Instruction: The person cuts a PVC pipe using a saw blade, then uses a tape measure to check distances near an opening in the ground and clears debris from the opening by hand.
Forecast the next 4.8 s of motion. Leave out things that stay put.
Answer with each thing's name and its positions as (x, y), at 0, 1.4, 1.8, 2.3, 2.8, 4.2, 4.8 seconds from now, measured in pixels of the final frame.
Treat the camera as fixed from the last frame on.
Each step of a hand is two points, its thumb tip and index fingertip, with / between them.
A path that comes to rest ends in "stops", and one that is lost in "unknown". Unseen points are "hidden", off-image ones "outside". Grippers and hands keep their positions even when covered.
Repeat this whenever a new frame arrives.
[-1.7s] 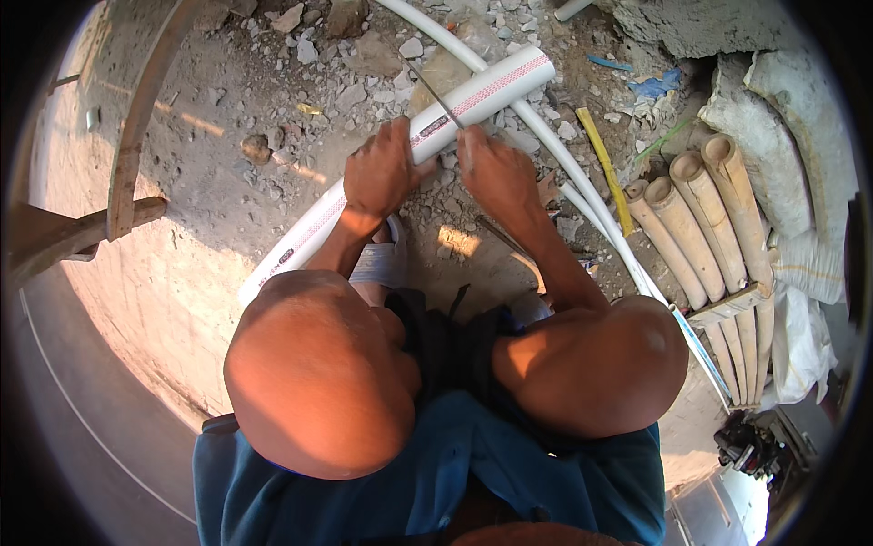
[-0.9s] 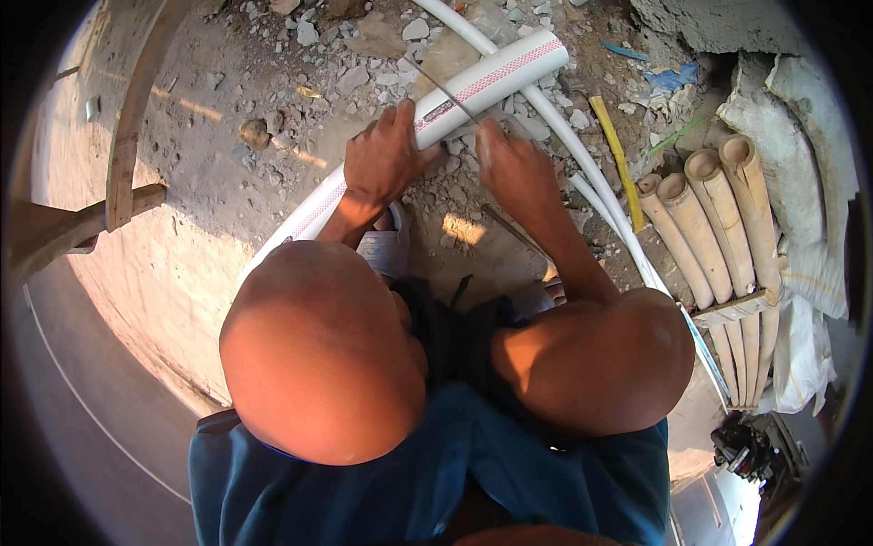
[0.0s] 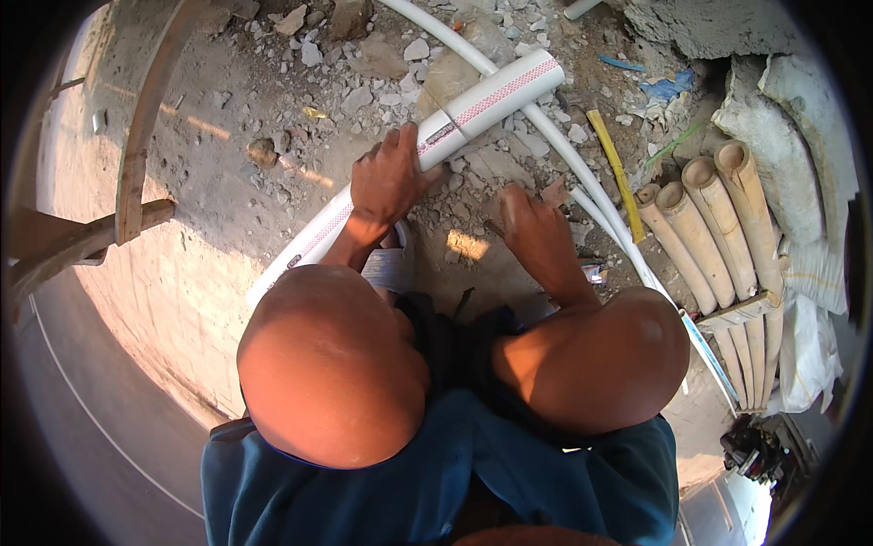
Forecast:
thin hacksaw blade: (472, 145) (466, 146) (470, 154) (462, 136) (441, 108) (431, 100) (439, 94)
left hand: (436, 166)/(413, 131) (436, 166)/(412, 130) (434, 163)/(412, 130) (437, 162)/(412, 128) (434, 161)/(410, 129) (443, 166)/(409, 132) (456, 155)/(417, 129)
right hand: (495, 184)/(500, 185) (493, 188)/(496, 184) (497, 192)/(500, 192) (499, 194)/(504, 190) (477, 164)/(480, 161) (485, 157)/(492, 150) (486, 152)/(480, 127)

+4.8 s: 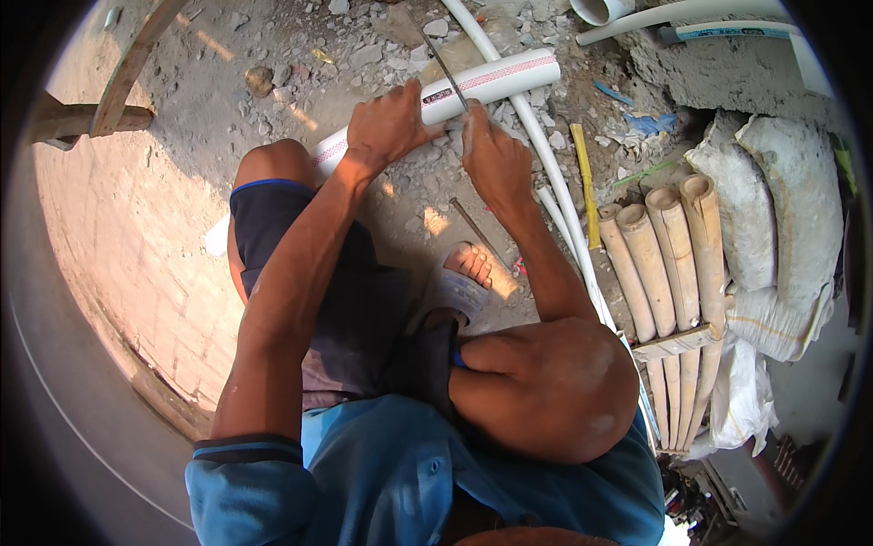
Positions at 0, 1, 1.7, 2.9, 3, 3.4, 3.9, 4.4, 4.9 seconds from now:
white PVC pipe with red print: (434, 104) (427, 103) (432, 106) (433, 101) (427, 100) (412, 73) (412, 77) (418, 85) (439, 114)
thin hacksaw blade: (445, 68) (444, 86) (455, 101) (432, 56) (426, 44) (442, 78) (425, 56) (459, 103) (445, 74)
left hand: (441, 130)/(411, 97) (439, 124)/(411, 93) (438, 130)/(409, 98) (440, 131)/(411, 98) (440, 125)/(410, 92) (428, 100)/(394, 70) (424, 102)/(391, 72) (430, 108)/(396, 78) (447, 142)/(421, 108)
right hand: (471, 131)/(472, 108) (484, 173)/(468, 120) (484, 178)/(470, 135) (471, 152)/(461, 102) (466, 140)/(455, 90) (487, 162)/(480, 118) (454, 106)/(460, 107) (473, 141)/(479, 140) (463, 131)/(471, 134)

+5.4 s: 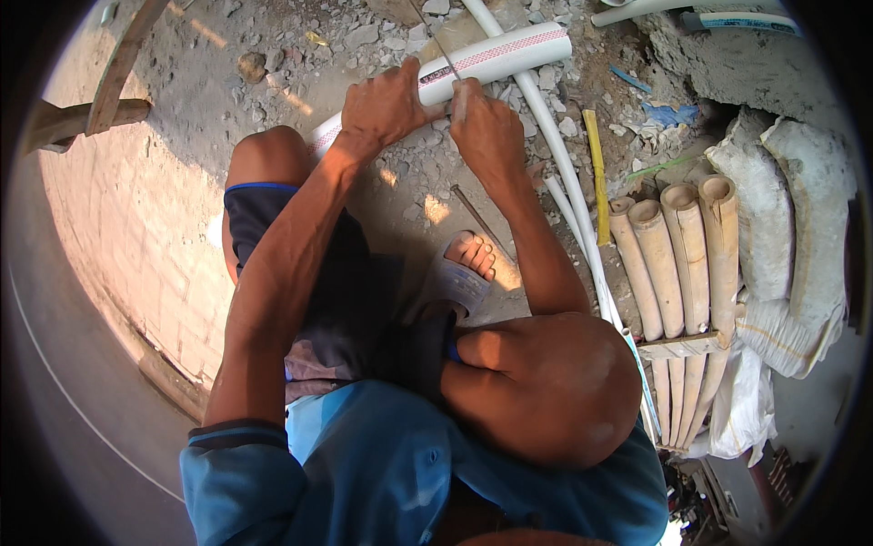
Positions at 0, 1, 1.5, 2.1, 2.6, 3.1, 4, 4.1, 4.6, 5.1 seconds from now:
thin hacksaw blade: (435, 38) (455, 66) (459, 75) (451, 62) (458, 83) (469, 107) (446, 53) (469, 112) (458, 100) (446, 55)
right hand: (462, 111)/(467, 107) (482, 139)/(487, 132) (479, 141)/(483, 138) (477, 130)/(481, 121) (481, 148)/(488, 141) (492, 164)/(496, 161) (476, 133)/(481, 128) (488, 166)/(491, 159) (491, 172)/(496, 170) (472, 124)/(479, 123)

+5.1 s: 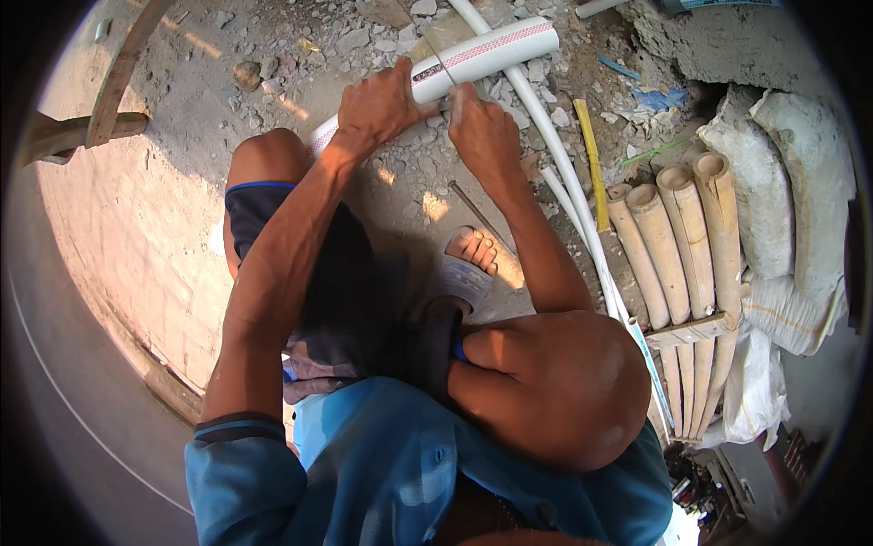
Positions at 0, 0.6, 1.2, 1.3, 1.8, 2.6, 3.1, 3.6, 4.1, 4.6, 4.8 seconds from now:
thin hacksaw blade: (435, 53) (463, 112) (445, 71) (462, 104) (450, 69) (436, 53) (457, 88) (426, 44) (451, 85) (435, 59) (456, 94)
right hand: (465, 118)/(472, 118) (479, 168)/(485, 165) (471, 139)/(476, 136) (485, 170)/(489, 166) (478, 139)/(482, 132) (469, 121)/(475, 119) (482, 149)/(486, 143) (451, 87)/(451, 102) (479, 123)/(471, 145) (469, 106)/(467, 126) (493, 130)/(489, 152)

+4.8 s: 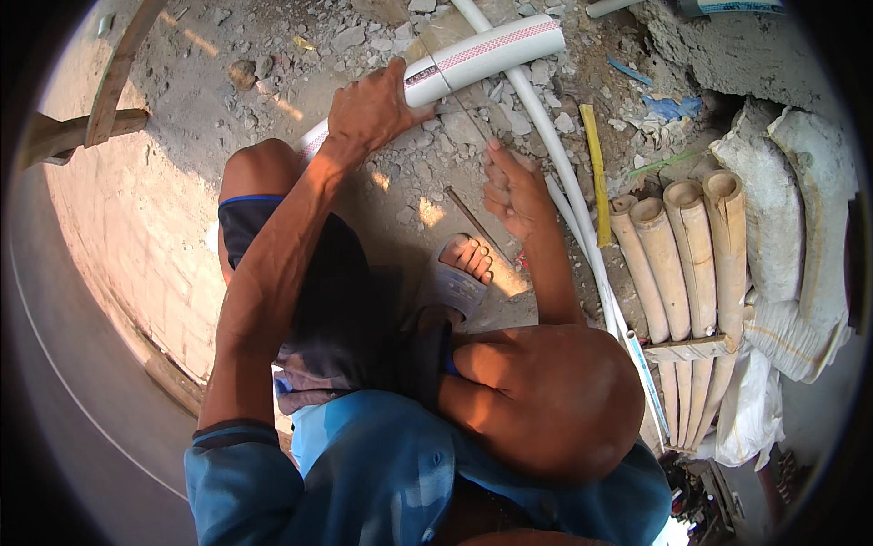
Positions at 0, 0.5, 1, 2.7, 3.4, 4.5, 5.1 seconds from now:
thin hacksaw blade: (456, 98) (429, 53) (454, 98) (430, 59) (443, 75) (460, 113) (435, 66)
right hand: (493, 138)/(489, 160) (465, 100)/(462, 121) (481, 131)/(475, 151) (460, 94)/(459, 116) (475, 118)/(469, 140) (481, 165)/(489, 171) (462, 127)/(469, 129)

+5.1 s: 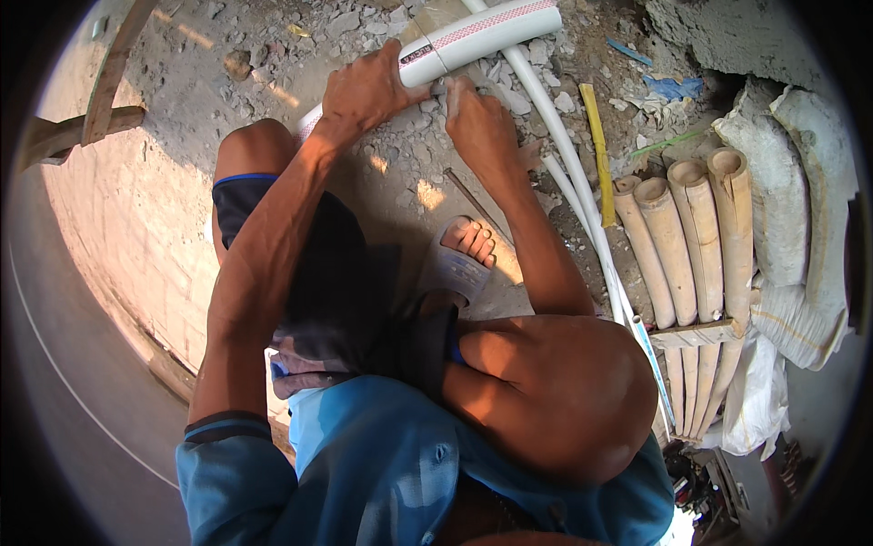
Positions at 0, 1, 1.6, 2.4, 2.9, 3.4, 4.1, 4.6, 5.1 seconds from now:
white PVC pipe with red print: (413, 64) (415, 68) (409, 60) (408, 60) (416, 58) (411, 53) (424, 66) (407, 46) (406, 47)
thin hacksaw blade: (432, 48) (467, 107) (441, 66) (448, 78) (435, 40) (431, 38) (442, 51) (426, 28) (458, 80)
left hand: (431, 92)/(396, 59) (434, 96)/(400, 61) (429, 89)/(393, 55) (430, 88)/(394, 55) (435, 84)/(397, 49) (429, 83)/(396, 46) (440, 95)/(407, 61) (426, 70)/(390, 40) (423, 75)/(389, 44)
right hand: (461, 107)/(468, 110) (490, 164)/(497, 166) (474, 134)/(482, 133) (475, 132)/(483, 130) (454, 84)/(461, 84) (466, 108)/(466, 95) (465, 102)/(468, 96) (464, 93)/(468, 85) (486, 133)/(490, 128)

